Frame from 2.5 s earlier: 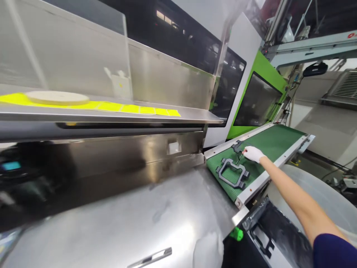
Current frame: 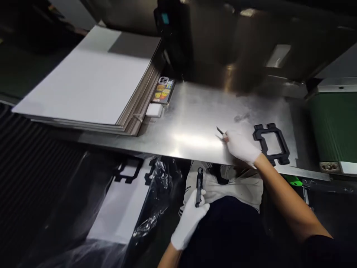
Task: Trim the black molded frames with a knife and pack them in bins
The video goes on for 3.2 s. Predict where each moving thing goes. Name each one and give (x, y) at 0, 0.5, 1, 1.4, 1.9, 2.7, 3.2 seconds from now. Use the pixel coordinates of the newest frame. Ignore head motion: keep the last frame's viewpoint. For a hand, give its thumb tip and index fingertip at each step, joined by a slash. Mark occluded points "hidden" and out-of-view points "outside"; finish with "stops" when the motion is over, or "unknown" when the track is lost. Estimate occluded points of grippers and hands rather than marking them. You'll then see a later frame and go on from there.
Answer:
black molded frame: (199, 187) (208, 189) (211, 188) (209, 187) (204, 191) (200, 191) (199, 198)
small metal trimming knife: (222, 133) (212, 203) (214, 204) (213, 201) (219, 184) (218, 205) (218, 210)
left hand: (210, 206)/(206, 196) (213, 207)/(213, 201) (216, 204)/(215, 203) (216, 201)/(214, 202) (202, 196)/(204, 191) (213, 203)/(208, 201) (217, 206)/(208, 208)
right hand: (224, 142)/(224, 145) (210, 202)/(212, 206) (214, 202)/(216, 208) (214, 200)/(216, 207) (217, 184)/(214, 183) (218, 201)/(224, 212) (218, 207)/(224, 213)

